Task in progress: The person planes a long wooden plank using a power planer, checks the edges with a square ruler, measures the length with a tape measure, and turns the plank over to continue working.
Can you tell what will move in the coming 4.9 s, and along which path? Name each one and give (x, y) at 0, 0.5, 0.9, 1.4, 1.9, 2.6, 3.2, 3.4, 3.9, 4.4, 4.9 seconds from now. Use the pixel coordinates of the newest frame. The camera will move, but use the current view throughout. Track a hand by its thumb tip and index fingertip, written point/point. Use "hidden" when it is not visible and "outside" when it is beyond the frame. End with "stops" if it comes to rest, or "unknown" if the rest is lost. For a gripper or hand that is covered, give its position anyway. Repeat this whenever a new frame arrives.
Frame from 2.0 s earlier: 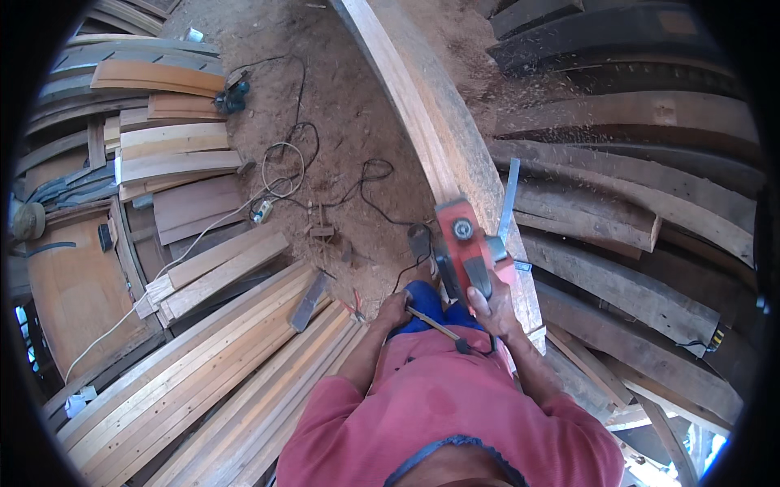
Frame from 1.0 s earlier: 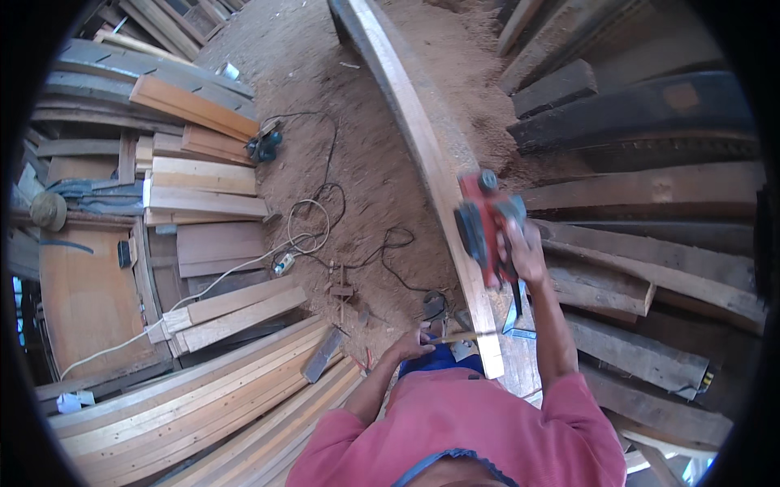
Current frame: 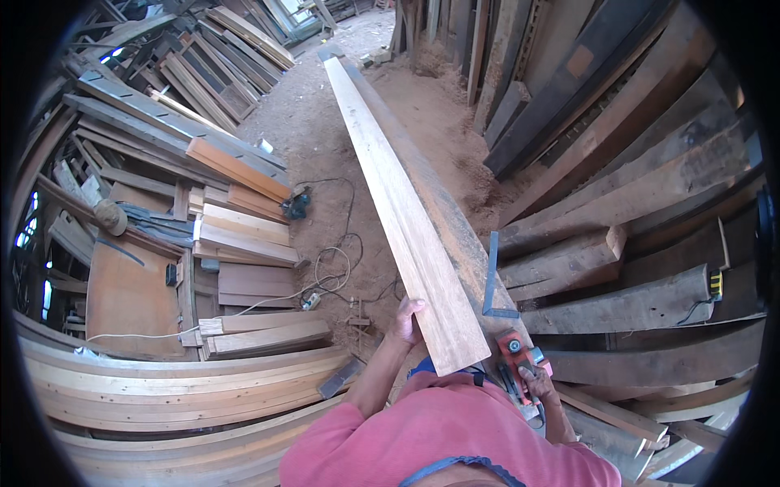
red electric planer: (522, 365) (524, 360) (524, 371) (522, 378) (526, 365) (498, 362) (388, 227) (394, 211) (390, 159) (358, 95) (350, 82)
long pale wooden plank: (397, 209) (388, 199) (393, 197) (391, 198) (397, 192) (403, 149) stops
black power cord with yellow taped section: (462, 353) (462, 353) (462, 353) (462, 353) (462, 353) (454, 377) (333, 301) (306, 258) (361, 218) (365, 153) (351, 125)
left hand: (420, 303)/(433, 284) (339, 255)/(391, 236) (440, 285)/(438, 272) (460, 317)/(434, 312) (470, 299)/(442, 296) (468, 377)/(477, 357) (326, 304)/(326, 304) (257, 261)/(255, 266) (320, 265)/(318, 267) (336, 230)/(335, 232) (346, 204)/(343, 208)
right hand: (520, 369)/(521, 376) (525, 362)/(528, 365) (514, 317)/(511, 319) (500, 340)/(511, 334) (525, 395)/(540, 383) (505, 370)/(509, 370) (405, 208)/(400, 216) (401, 190)/(398, 196) (393, 152)/(396, 162) (355, 87)/(362, 96) (350, 73)/(352, 79)

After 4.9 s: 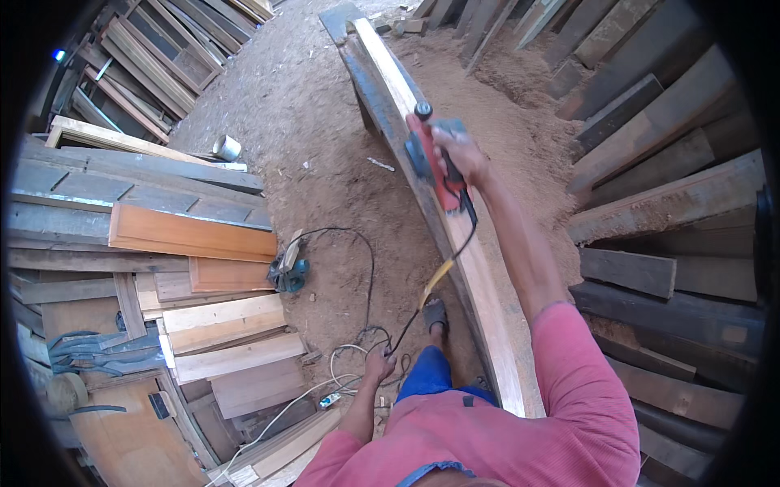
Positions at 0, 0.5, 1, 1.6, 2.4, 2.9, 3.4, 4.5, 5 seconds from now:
red electric planer: (434, 156) (498, 336) (439, 152) (512, 357) (446, 191) (412, 111) (446, 188) (512, 379) (493, 293)
black power cord with yellow taped section: (435, 280) (457, 387) (446, 258) (475, 394) (466, 320) (453, 256) (469, 333) hidden (467, 373)
left hand: (396, 355)/(388, 351) (409, 383)/(403, 385) (393, 363)/(392, 366) (415, 369)/(411, 372) (433, 220)/(435, 219) (435, 222)/(426, 220) (437, 226)/(428, 224) (413, 366)/(407, 364) (427, 316)/(424, 314)
right hand: (438, 132)/(438, 147) (497, 359)/(497, 358) (433, 123)/(433, 137) (510, 382)/(511, 363) (446, 185)/(451, 198) (412, 94)/(412, 105) (444, 197)/(448, 196) (510, 406)/(512, 385) (490, 310)/(493, 305)

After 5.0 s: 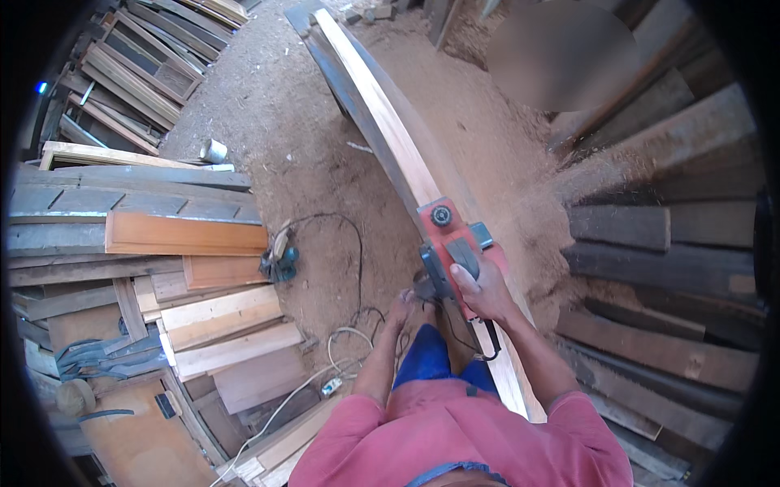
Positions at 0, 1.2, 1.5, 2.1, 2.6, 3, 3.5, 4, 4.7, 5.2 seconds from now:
red electric planer: (457, 251) (379, 116) (367, 102) (394, 125) (400, 149) (359, 66) (458, 213) (469, 284) (492, 228) (553, 426)
long pale wooden plank: (423, 185) (423, 185) (423, 185) (423, 185) (423, 185) (423, 185) (423, 185) (423, 185) (423, 185) (499, 341)
black power cord with yellow taped section: (461, 347) (402, 203) (416, 216) (409, 204) (419, 247) (391, 166) (452, 288) (486, 381) outside outside
left hand: (412, 292)/(410, 290) (388, 163)/(393, 168) (390, 169)/(393, 172) (389, 166)/(394, 172) (386, 172)/(394, 174) (388, 170)/(389, 172) (384, 173)/(376, 174) (384, 354)/(378, 356) (392, 221)/(373, 196) (471, 331)/(489, 302)
right hand: (454, 268)/(461, 264) (377, 118)/(378, 118) (360, 97)/(369, 102) (385, 132)/(391, 135) (398, 158)/(401, 157) (347, 54)/(358, 71) (460, 227)/(459, 236) (471, 309)/(474, 297) (517, 229)/(505, 234) (564, 434)/(556, 430)

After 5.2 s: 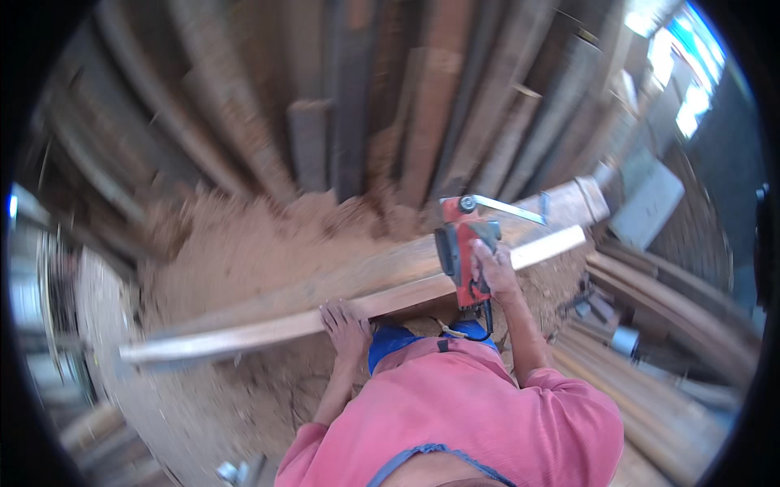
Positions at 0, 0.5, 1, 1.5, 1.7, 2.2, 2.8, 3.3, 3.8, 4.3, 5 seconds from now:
red electric planer: (469, 252) (609, 313) (623, 297) (617, 223) (603, 201) (588, 203) (599, 209) (593, 221) stops
long pale wooden plank: (360, 307) (405, 276) (429, 281) (436, 289) (435, 292) (417, 292) (479, 293) (529, 300) (513, 267) (512, 314) (514, 393)
metal try square: (514, 212) (514, 212) (514, 212) (514, 212) (514, 212) (514, 212) (514, 212) hidden hidden hidden (527, 262)
left hand: (366, 319)/(341, 300) (415, 269)/(401, 266) (414, 270)/(400, 267) (412, 276)/(391, 266) (416, 282)/(388, 297) (520, 242)/(502, 281) (580, 269)/(557, 256) (678, 345)/(693, 288) (664, 348)/(687, 295) (658, 351)/(672, 304) (614, 373)/(597, 362)
right hand: (478, 241)/(474, 249) (604, 304)/(598, 311) (625, 288)/(620, 293) (613, 226)/(609, 228) (598, 210)/(596, 213) (583, 209)/(582, 208) (561, 198)/(558, 193) (533, 218)/(530, 211) (542, 215)/(535, 208) (528, 222)/(516, 218) (539, 223)/(529, 222)

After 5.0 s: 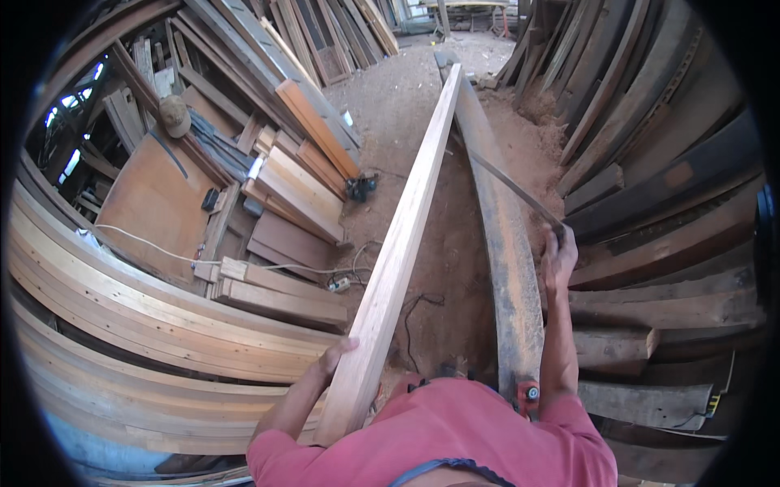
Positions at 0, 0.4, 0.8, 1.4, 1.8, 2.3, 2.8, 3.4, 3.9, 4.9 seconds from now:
long pale wooden plank: (408, 225) (414, 255) (408, 253) (410, 247) (406, 247) (397, 244) (399, 236) (409, 224) (429, 232) (430, 279)
metal try square: (524, 197) (411, 189) (398, 192) (400, 180) (453, 172) (521, 310) (527, 314) (520, 326) stops
yellow and black tape measure: (713, 403) (713, 403) (713, 403) (713, 403) (713, 403) (713, 403) (713, 403) (713, 403) (711, 397) (455, 353)
left hand: (353, 340)/(371, 341) (368, 398)/(373, 382) (364, 400)/(373, 378) (365, 399)/(373, 382) (350, 379)/(366, 377) (344, 358)/(359, 348) (333, 356)/(347, 350) (341, 333)/(364, 326) (391, 289)/(412, 289) (415, 349)/(418, 336)
right hand: (548, 233)/(548, 228) (451, 203)/(452, 200) (439, 204)/(441, 202) (441, 189)/(442, 185) (472, 208)/(472, 207) (513, 354)/(516, 347) (508, 348)/(513, 342) (651, 374)/(668, 375) (710, 390)/(714, 403) (450, 361)/(457, 328)

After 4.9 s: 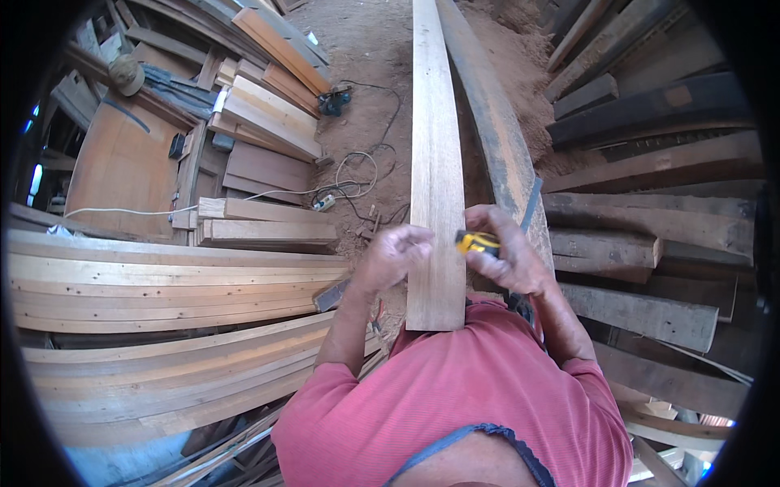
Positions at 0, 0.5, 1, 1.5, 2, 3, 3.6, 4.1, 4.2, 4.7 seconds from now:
long pale wooden plank: (436, 164) (436, 164) (441, 175) (439, 178) (436, 164) (435, 150) (442, 127) (529, 127) (557, 136) (702, 169)
yellow and black tape measure: (479, 243) (511, 269) (541, 281) (537, 280) (518, 192) (515, 200) (523, 244) (529, 298) (530, 311) (530, 311)
left hand: (426, 248)/(426, 235) (390, 270)/(383, 270) (407, 276)/(402, 279) (408, 276)/(401, 280) (409, 213)/(398, 194) (404, 219)/(411, 209) (407, 236)/(452, 241) (495, 180)/(570, 176) (546, 209)/(633, 237) (679, 181)/(674, 64)
right hand: (471, 255)/(473, 218) (509, 286)/(496, 258) (537, 297)/(524, 270) (534, 296)/(522, 272) (516, 205)/(508, 188) (510, 214)/(508, 194) (516, 262)/(527, 243) (546, 120)/(560, 91) (577, 113)/(584, 89) unknown

